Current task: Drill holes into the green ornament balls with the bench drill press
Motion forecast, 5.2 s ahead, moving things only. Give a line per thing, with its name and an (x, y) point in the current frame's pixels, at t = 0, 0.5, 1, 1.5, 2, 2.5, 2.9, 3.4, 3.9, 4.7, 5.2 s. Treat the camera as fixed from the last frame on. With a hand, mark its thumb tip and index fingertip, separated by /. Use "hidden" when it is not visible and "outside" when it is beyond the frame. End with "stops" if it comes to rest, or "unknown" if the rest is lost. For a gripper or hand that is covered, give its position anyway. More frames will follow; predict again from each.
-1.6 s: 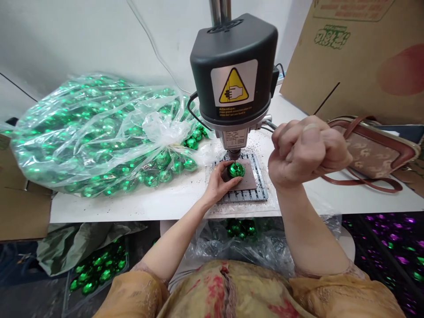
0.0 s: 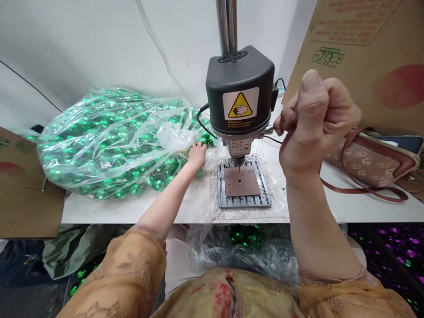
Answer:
drill press feed lever: (273, 130) (274, 129) (276, 131) (277, 130) (275, 134) (274, 136) (274, 140) (275, 128) (274, 130) (276, 130) (279, 131)
green ornament ball: hidden (216, 165) (231, 175) (239, 177) (239, 176) (240, 177) (240, 178) (257, 234) hidden hidden hidden
green ornament ball: hidden hidden hidden hidden hidden hidden hidden hidden (204, 154) (232, 176) (239, 177)
left hand: (213, 147)/(209, 149) (216, 159)/(216, 153) (235, 173)/(229, 165) (246, 181)/(241, 169) (248, 180)/(242, 168) (248, 180)/(242, 169) (248, 180)/(241, 169) (266, 247)/(259, 222) (211, 153)/(207, 149) (236, 181)/(234, 167) (245, 181)/(236, 167)
right hand: (308, 75)/(304, 120) (314, 79)/(303, 124) (315, 82)/(305, 128) (317, 86)/(303, 130) (308, 126)/(303, 156) (296, 148)/(299, 167) (289, 155)/(295, 173) (311, 84)/(303, 130) (314, 86)/(299, 129) (315, 91)/(303, 133) (315, 96)/(307, 132)

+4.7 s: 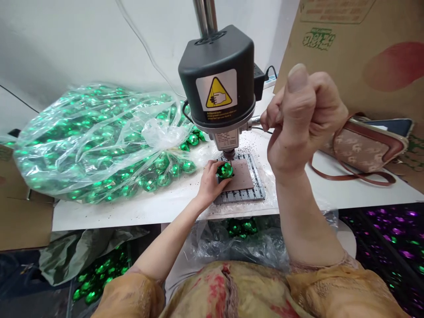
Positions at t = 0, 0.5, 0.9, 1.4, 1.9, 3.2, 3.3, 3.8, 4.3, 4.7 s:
drill press feed lever: (260, 121) (262, 121) (261, 123) (260, 126) (261, 131) (257, 119) (258, 119) (259, 120) (258, 121) (257, 127)
green ornament ball: (225, 171) (231, 172) (233, 171) (233, 171) (234, 171) hidden hidden hidden hidden hidden
green ornament ball: hidden hidden hidden hidden hidden hidden (215, 159) (227, 167) (233, 172) (233, 172)
left hand: (229, 176)/(226, 163) (238, 175)/(229, 162) stops
right hand: (298, 72)/(289, 122) (297, 77)/(293, 121) (294, 97)/(289, 138) (289, 131)/(289, 156) (274, 151)/(282, 166) (294, 62)/(285, 119) (298, 65)/(288, 120) (302, 73)/(279, 121) (299, 79)/(286, 126) (291, 121)/(290, 150)

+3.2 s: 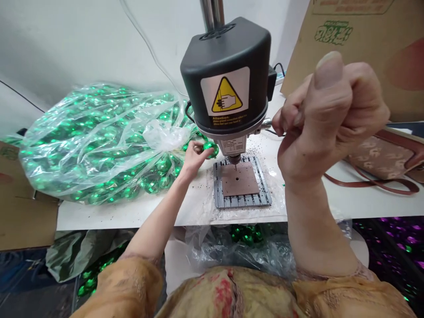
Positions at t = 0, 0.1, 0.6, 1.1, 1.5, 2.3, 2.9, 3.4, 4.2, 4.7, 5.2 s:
drill press feed lever: (272, 125) (272, 124) (274, 126) (273, 127) (270, 133) (271, 135) (271, 124) (268, 120) (269, 123) stops
green ornament ball: hidden (219, 161) (231, 170) (237, 175) (238, 175) (238, 174) (245, 210) hidden hidden hidden hidden
green ornament ball: hidden hidden hidden hidden hidden hidden hidden hidden (221, 170) (234, 173) (232, 172)
right hand: (328, 56)/(305, 125) (332, 59)/(309, 126) (339, 69)/(297, 127) (333, 77)/(305, 132) (316, 129)/(307, 159) (293, 155)/(297, 172) (309, 17)/(310, 89) (324, 22)/(305, 99) (328, 25)/(302, 103) (327, 36)/(309, 108) (327, 41)/(311, 109)

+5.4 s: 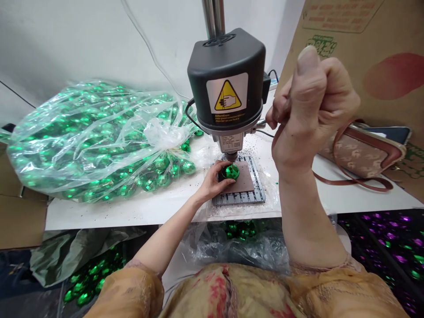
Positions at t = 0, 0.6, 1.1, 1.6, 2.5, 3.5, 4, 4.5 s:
drill press feed lever: (266, 122) (266, 123) (264, 123) (265, 127) (265, 131) (263, 123) stops
left hand: (236, 180)/(232, 163) (234, 177)/(232, 164) (238, 179)/(232, 164) (239, 180)/(232, 165) (239, 181)/(232, 165) (231, 193)/(231, 184) unknown
right hand: (310, 56)/(299, 111) (309, 61)/(292, 114) (312, 62)/(297, 115) (303, 110)/(296, 148) (285, 145)/(288, 164) (306, 70)/(290, 122) (305, 76)/(290, 126) (305, 80)/(287, 125)

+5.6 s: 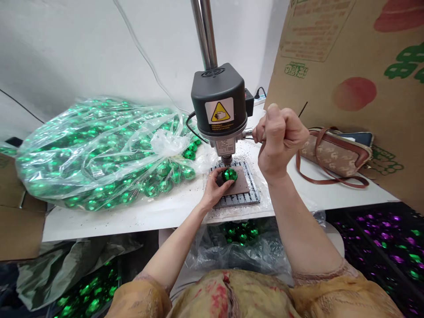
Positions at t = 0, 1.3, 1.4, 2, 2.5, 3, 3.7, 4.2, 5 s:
green ornament ball: (229, 177) (230, 178) (230, 177) (240, 211) hidden hidden hidden hidden hidden
green ornament ball: hidden hidden hidden hidden hidden (210, 169) (229, 177) stops
left hand: (234, 179)/(227, 169) (235, 182)/(228, 170) (235, 182)/(228, 171) (249, 220)/(242, 204) (194, 159)/(201, 155) (209, 165)/(207, 159) (234, 180)/(227, 169) stops
right hand: (272, 109)/(273, 138) (266, 146)/(271, 163) (264, 150)/(271, 166) (266, 80)/(269, 116) (269, 85)/(269, 120) (270, 85)/(267, 119) (268, 87)/(269, 117) (270, 100)/(268, 132) (269, 144)/(272, 161)

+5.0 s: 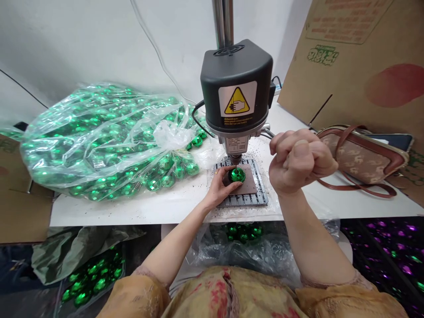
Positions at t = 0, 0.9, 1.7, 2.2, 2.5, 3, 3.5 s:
drill press feed lever: (270, 133) (270, 127) (267, 122) (268, 125) (270, 126) (272, 126) (270, 131)
green ornament ball: (237, 176) (234, 188) hidden hidden hidden hidden hidden
green ornament ball: hidden hidden hidden (224, 167) (229, 171) (237, 176) (237, 176)
left hand: (241, 182)/(234, 168) (242, 193)/(230, 183) unknown
right hand: (297, 146)/(294, 166) (306, 65)/(298, 112) (312, 69)/(293, 117) (315, 70)/(297, 116) (314, 75)/(298, 118) (315, 82)/(298, 129) (302, 137)/(297, 160)

